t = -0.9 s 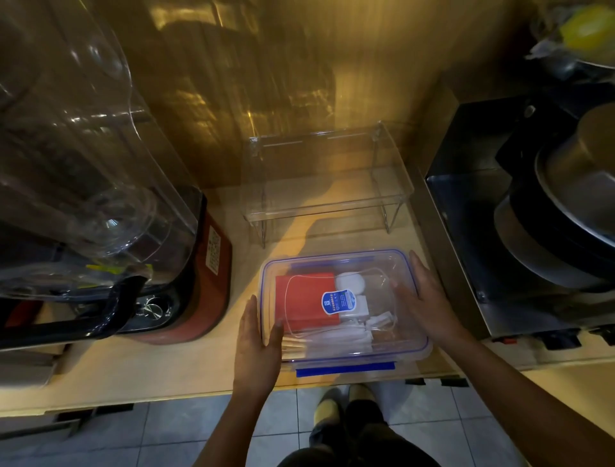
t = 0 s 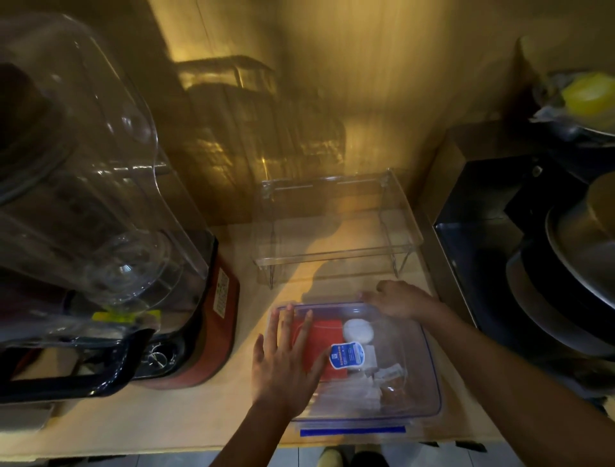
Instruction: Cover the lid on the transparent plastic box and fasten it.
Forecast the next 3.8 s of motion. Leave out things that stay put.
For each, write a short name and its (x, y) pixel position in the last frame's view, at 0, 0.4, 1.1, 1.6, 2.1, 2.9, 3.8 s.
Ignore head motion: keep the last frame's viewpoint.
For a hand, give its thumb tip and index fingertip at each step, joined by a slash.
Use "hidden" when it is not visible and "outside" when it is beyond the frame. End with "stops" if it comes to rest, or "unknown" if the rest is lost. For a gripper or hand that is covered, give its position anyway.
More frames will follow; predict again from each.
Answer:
clear plastic lid with blue clips: (354, 362) (353, 358) (347, 328) stops
transparent plastic box: (353, 370) (353, 370) (349, 337) (349, 336) (350, 333) (349, 334) (351, 342)
left hand: (329, 351)/(308, 308) (328, 349)/(309, 306) (385, 394)/(368, 347) (351, 416)/(369, 361) (371, 389)/(393, 342) (370, 368)/(385, 336) (268, 323)/(265, 313)
right hand: (354, 292)/(376, 301) (356, 304)/(366, 278) (355, 278)/(353, 262) (354, 279)/(352, 263) (342, 282)/(339, 264) (347, 279)/(345, 266) (421, 302)/(421, 293)

